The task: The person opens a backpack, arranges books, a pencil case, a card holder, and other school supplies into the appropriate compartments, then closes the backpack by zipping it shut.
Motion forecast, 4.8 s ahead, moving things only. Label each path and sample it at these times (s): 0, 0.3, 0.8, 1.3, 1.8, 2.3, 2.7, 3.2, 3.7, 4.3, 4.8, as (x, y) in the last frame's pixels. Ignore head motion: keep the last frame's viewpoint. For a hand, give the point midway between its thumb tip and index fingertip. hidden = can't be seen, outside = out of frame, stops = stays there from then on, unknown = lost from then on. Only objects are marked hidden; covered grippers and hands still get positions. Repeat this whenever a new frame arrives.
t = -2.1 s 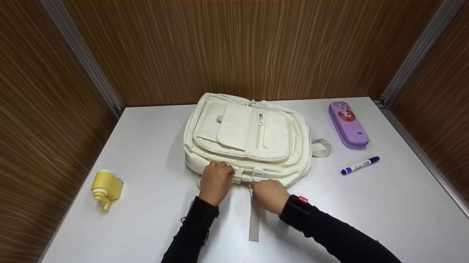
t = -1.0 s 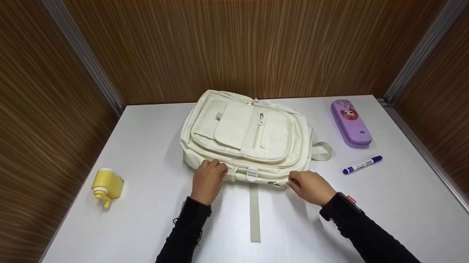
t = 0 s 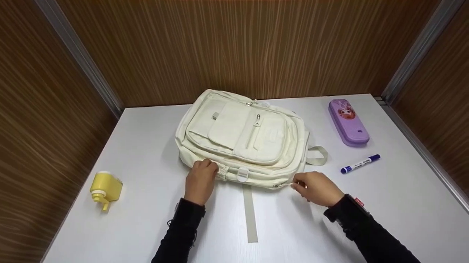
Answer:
left hand: (222, 170) (255, 178) (270, 182) (270, 181) (260, 186) (257, 188) (249, 191) (232, 193) (223, 190) (271, 170) (268, 173)
right hand: (297, 187) (290, 191) (289, 191) (298, 185) (295, 185) (293, 181) (297, 177) (305, 168) (309, 170) (303, 177) (304, 174)

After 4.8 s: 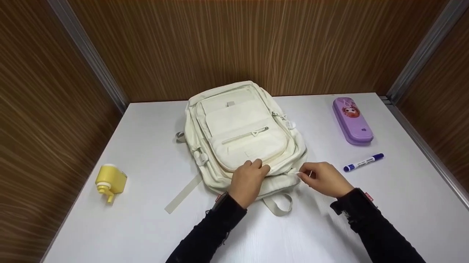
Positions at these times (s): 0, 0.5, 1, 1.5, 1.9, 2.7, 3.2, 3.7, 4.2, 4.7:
cream backpack: (245, 140) (243, 143) (241, 145) (240, 146) (238, 148) (238, 147) (237, 147) (239, 149) stops
left hand: (266, 171) (251, 179) (238, 185) (232, 187) (222, 190) (269, 182) (278, 190) (258, 201) (258, 200) (226, 195)
right hand: (303, 175) (312, 170) (314, 159) (310, 147) (310, 147) (309, 155) (307, 154) (303, 159) (302, 158) (286, 160)

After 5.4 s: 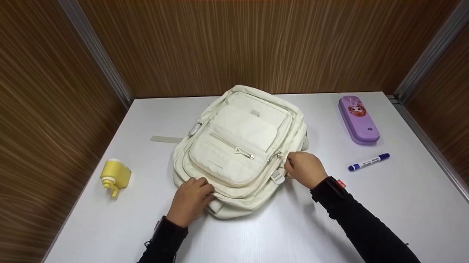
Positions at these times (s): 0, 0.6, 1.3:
left hand: (218, 193) (229, 191) unknown
right hand: (294, 163) (285, 172) unknown

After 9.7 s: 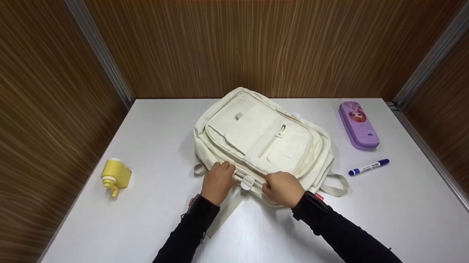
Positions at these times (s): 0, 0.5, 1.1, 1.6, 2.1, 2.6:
left hand: (236, 175) (239, 177) (244, 182) (259, 185) (276, 197) unknown
right hand: (273, 185) (254, 175) (246, 172) (302, 150) (322, 144) unknown

